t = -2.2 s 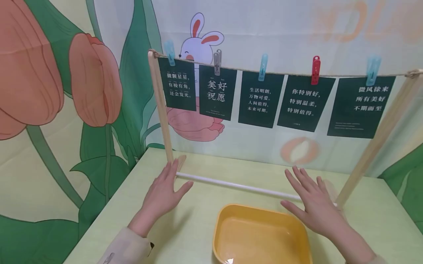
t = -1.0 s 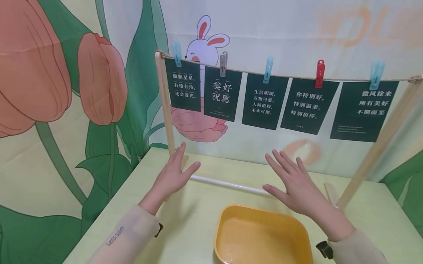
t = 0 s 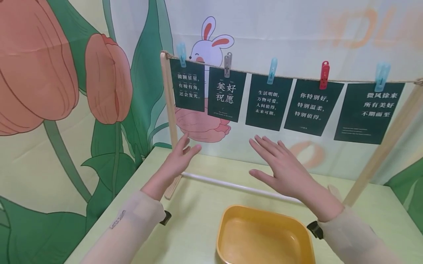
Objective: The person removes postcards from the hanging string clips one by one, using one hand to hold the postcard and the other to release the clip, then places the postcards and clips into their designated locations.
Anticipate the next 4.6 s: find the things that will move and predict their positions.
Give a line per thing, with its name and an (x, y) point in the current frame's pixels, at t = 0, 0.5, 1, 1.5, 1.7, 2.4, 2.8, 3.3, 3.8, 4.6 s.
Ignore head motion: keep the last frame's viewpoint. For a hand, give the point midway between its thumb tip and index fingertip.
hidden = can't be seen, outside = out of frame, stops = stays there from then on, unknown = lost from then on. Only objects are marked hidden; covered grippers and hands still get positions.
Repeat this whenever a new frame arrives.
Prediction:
left hand: (192, 137) (191, 130) (188, 124) (187, 118) (187, 115) (187, 110) (184, 108) (183, 105) (186, 103) (184, 108)
right hand: (242, 156) (232, 146) (221, 138) (210, 127) (206, 120) (198, 103) (192, 88) (187, 77) (183, 70) (176, 60)

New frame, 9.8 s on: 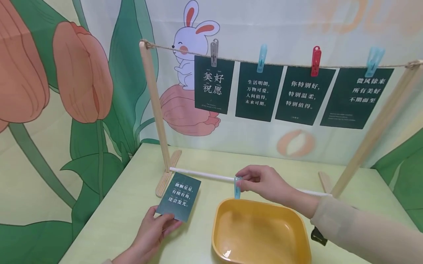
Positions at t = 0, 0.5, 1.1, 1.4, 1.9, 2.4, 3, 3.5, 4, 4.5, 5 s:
dark green postcard with three lines of text: (179, 197) (180, 209) (183, 216) (183, 217) (182, 218) (180, 221) stops
light blue clothespin: (237, 188) (236, 215) (231, 226) (229, 228) (226, 229) stops
left hand: (170, 202) (169, 211) (169, 217) (168, 219) (164, 219) (158, 218) (162, 208) (173, 190) (184, 174) (194, 159) (204, 138)
right hand: (230, 175) (228, 201) (224, 209) (224, 210) (223, 212) (223, 215) (226, 210) (229, 195) (237, 171) (245, 148) (240, 125)

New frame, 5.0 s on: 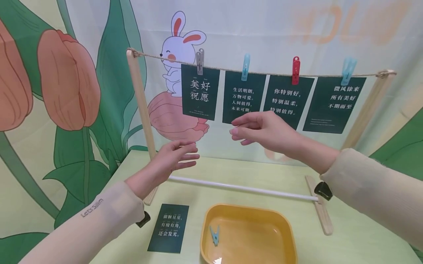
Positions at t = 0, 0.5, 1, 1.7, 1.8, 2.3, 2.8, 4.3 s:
left hand: (192, 144) (196, 131) (197, 122) (191, 114) (190, 113) (187, 111) (185, 111) (181, 109)
right hand: (226, 131) (219, 113) (212, 100) (208, 79) (206, 76) (202, 62) (198, 58) (192, 62)

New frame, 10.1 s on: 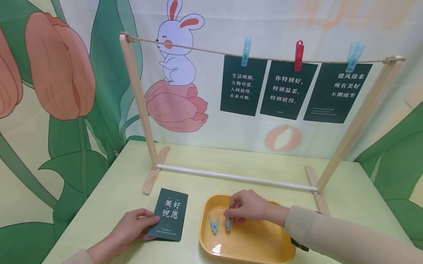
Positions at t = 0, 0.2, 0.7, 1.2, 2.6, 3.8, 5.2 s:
left hand: (160, 208) (157, 208) (156, 209) (155, 209) (153, 206) (178, 175) (203, 138)
right hand: (222, 204) (222, 206) (218, 208) (217, 210) (219, 209) (229, 186) (242, 132)

